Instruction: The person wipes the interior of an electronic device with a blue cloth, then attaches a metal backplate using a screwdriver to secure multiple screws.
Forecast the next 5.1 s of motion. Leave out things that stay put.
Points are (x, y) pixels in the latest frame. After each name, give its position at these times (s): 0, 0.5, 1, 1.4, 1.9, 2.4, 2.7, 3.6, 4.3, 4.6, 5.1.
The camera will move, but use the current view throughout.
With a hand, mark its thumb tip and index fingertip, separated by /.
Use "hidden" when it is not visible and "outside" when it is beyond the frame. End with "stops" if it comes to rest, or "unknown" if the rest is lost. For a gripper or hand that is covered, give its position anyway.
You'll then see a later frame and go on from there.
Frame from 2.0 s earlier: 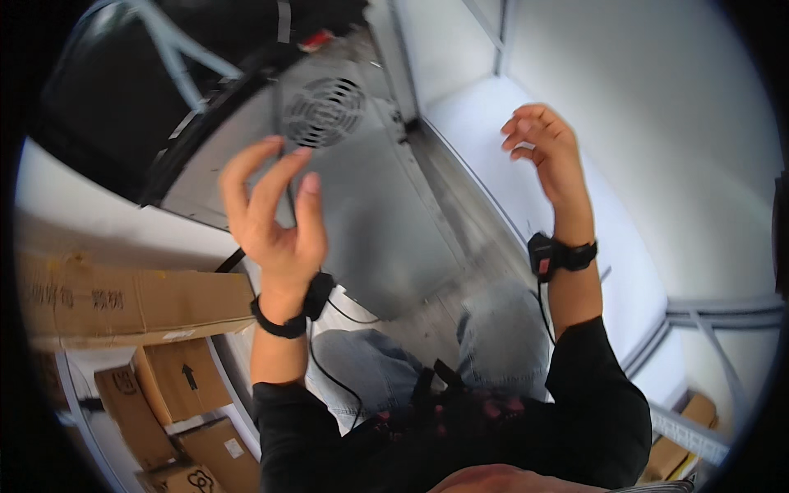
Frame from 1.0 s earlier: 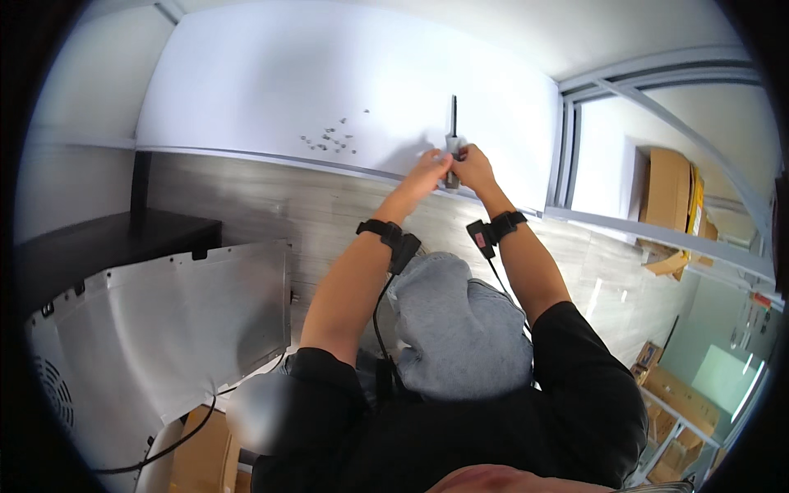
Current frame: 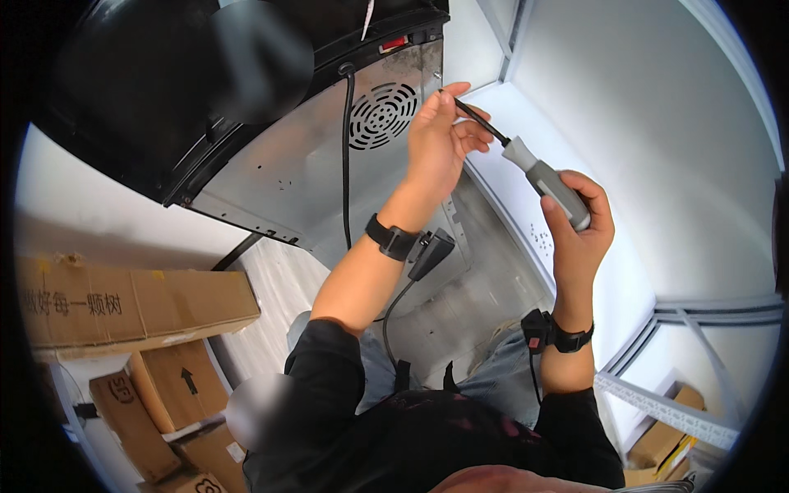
right hand: (542, 198)/(561, 177) (537, 202)/(550, 188) (537, 205)/(558, 185) (548, 196)/(563, 183) (550, 196)/(576, 177) (539, 201)/(573, 180) (534, 203)/(576, 182) (540, 198)/(571, 180) (524, 206)/(568, 183) (526, 203)/(563, 180) (537, 196)/(571, 175)

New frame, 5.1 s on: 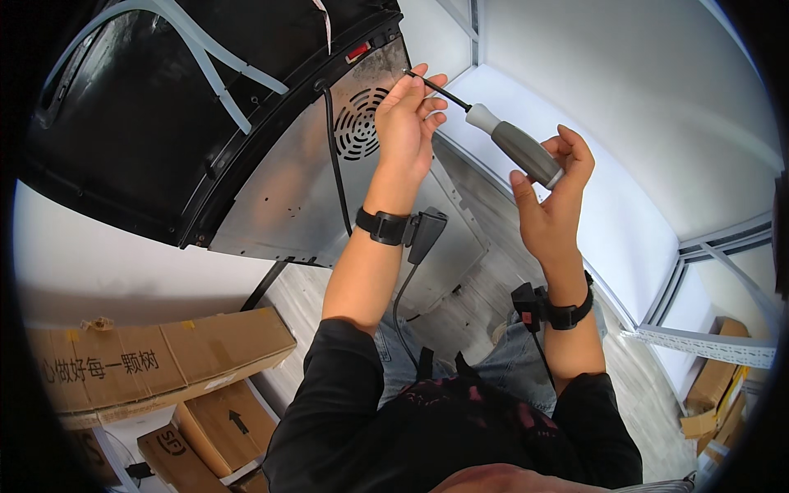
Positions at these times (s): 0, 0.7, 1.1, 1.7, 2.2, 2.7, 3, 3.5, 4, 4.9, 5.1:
gray-handled screwdriver: (481, 117) (481, 120) (482, 120) (513, 97) (556, 179) (572, 195) (576, 196) (529, 197) (505, 198) (483, 252) (440, 272)
small metal screw: hidden hidden hidden hidden hidden (531, 196) (532, 199) (471, 177) (451, 200) (373, 259) (314, 266)
left hand: (417, 79)/(425, 68) (424, 81)/(431, 69) (434, 99)/(424, 83) (465, 123)/(474, 106) (548, 169)/(549, 167) (527, 199)/(530, 192) (529, 198)/(531, 193) (468, 179)/(475, 177) (441, 200)/(449, 197) (365, 259)/(377, 248) (304, 266)/(322, 254)
right hand: (526, 158)/(554, 130) (524, 160)/(552, 134) (517, 161)/(535, 135) (572, 135)/(558, 118) (563, 200)/(559, 189) (563, 207)/(564, 207) (567, 209)/(568, 208) (544, 210)/(537, 193) (530, 207)/(514, 191) (514, 274)/(493, 246) (471, 307)/(458, 281)

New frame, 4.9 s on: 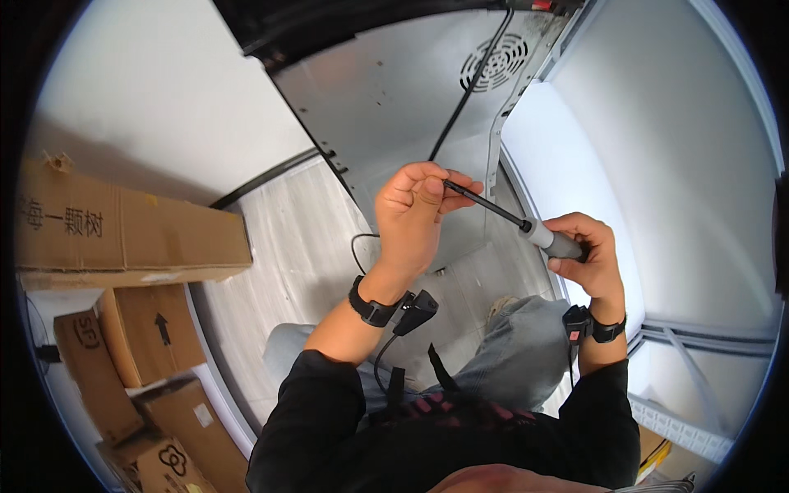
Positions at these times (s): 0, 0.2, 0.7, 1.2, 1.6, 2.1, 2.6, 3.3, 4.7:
gray-handled screwdriver: (530, 229) (499, 227) (427, 167) (412, 69) (382, 71) (366, 76) (363, 93) (337, 99) (342, 88)
small metal screw: (444, 181) (397, 151) (380, 21) outside outside outside (283, 15) (226, 43) (235, 17)
vented metal backplate: (413, 129) (413, 129) (413, 129) (404, 140) (393, 139) (385, 148) (387, 166) (433, 141) (419, 139)
left hand: (435, 177)/(448, 173) (384, 145)/(409, 142) (330, 104)/(345, 91) (323, 114)/(316, 123) (321, 105)/(316, 132) (316, 105)/(315, 132) (314, 102)/(313, 127) (312, 103)/(311, 126) (315, 127)/(294, 112)
right hand: (550, 263)/(545, 227) (515, 276)/(513, 243) (423, 218)/(422, 186) (386, 112)/(409, 92) (361, 114)/(387, 85) (356, 116)/(384, 91) (347, 126)/(372, 99) (341, 133)/(367, 114) (339, 121)/(362, 95)

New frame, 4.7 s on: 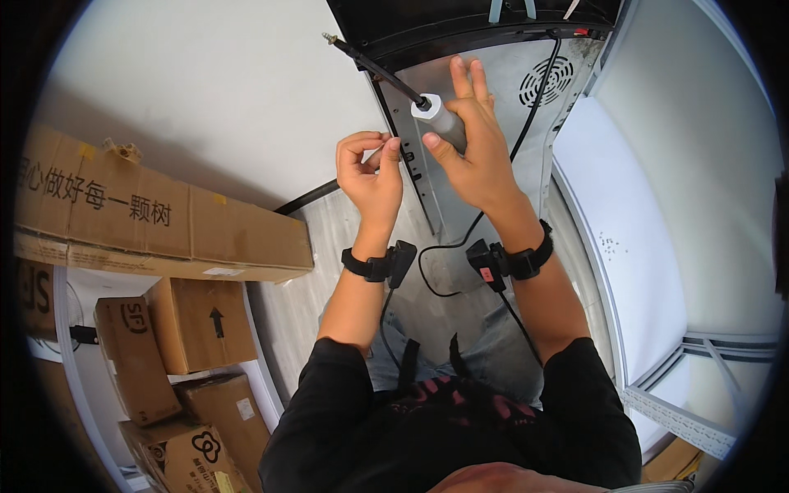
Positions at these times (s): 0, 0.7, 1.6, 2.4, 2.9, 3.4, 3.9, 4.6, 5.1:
gray-handled screwdriver: (427, 107) (471, 124) (474, 192) (472, 194) (474, 192) (470, 190) (450, 192) (450, 181) (456, 180)
small metal screw: (329, 38) hidden (422, 110) (424, 112) (424, 108) (422, 110) (414, 111) stops
vented metal backplate: (487, 154) (455, 163) (454, 157) (452, 158) (454, 155) (459, 146) stops
left hand: (398, 140)/(379, 125) (417, 121)/(371, 84) (419, 120)/(383, 90) stops
right hand: (425, 136)/(443, 114) (461, 164)/(480, 146) (488, 237)/(502, 217) (486, 238)/(500, 220) (486, 238)/(500, 217) (496, 259)/(509, 244) (477, 273)/(509, 243) (475, 269)/(510, 233) (501, 260)/(505, 232)

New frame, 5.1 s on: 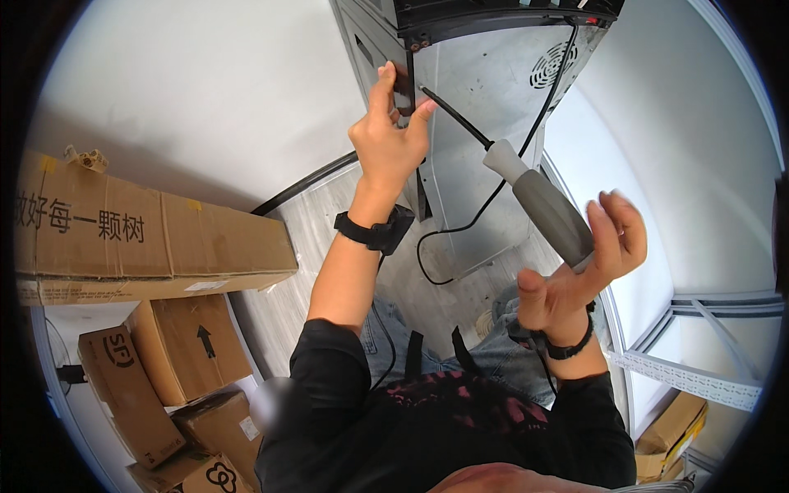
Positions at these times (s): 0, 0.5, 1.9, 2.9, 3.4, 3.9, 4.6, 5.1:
gray-handled screwdriver: (503, 159) (492, 172) (498, 165) (489, 169) (492, 167) (550, 171) (669, 195) (616, 231)
left hand: (426, 101)/(391, 67) (428, 100)/(393, 68) (428, 98)/(391, 66) (424, 100)/(386, 65) (425, 99)/(387, 64) (428, 99)/(384, 67) (557, 200)/(560, 193) (579, 207)/(582, 202)
right hand: (549, 239)/(567, 211) (522, 252)/(546, 225) (514, 242)/(553, 208) (504, 245)/(546, 207) (489, 248)/(535, 212) (575, 236)/(606, 219) (687, 230)/(680, 219) (628, 251)/(621, 247)

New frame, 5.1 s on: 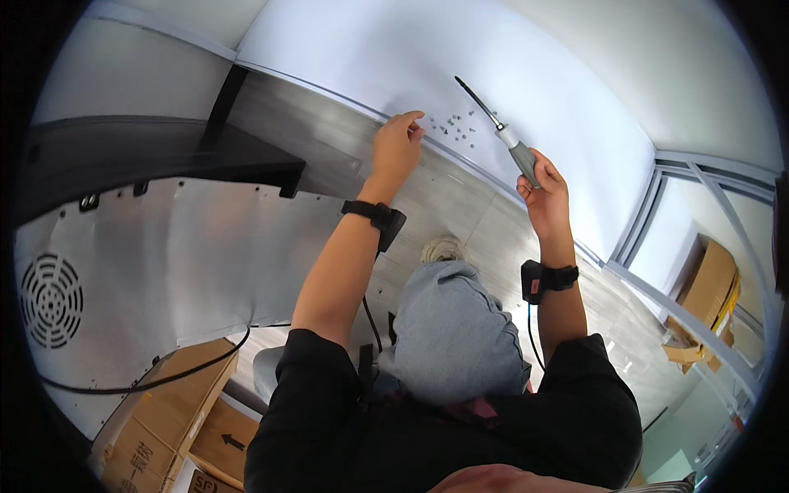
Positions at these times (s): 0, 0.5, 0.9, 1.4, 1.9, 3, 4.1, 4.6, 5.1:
gray-handled screwdriver: (505, 133) (494, 130) (433, 130) (389, 128) (178, 210) (159, 231) (141, 236) (110, 264) (116, 252)
small metal screw: hidden (435, 119) (334, 111) (267, 146) (141, 184) (86, 175) (58, 226) (44, 266) (46, 259)
left hand: (421, 130)/(423, 118) (430, 119)/(431, 115) (324, 114)/(336, 112) (256, 149)/(270, 142) (133, 191)/(142, 178) (91, 187)/(98, 160) (89, 193)/(100, 178) (88, 239)/(104, 177) (114, 246)/(121, 173)
right hand: (540, 161)/(528, 151) (529, 153)/(521, 142) (479, 139)/(470, 126) (443, 130)/(433, 113) (293, 308)/(235, 213) (232, 311)/(195, 284) (224, 324)/(208, 264) (178, 352)/(141, 298) (185, 354)/(145, 274)

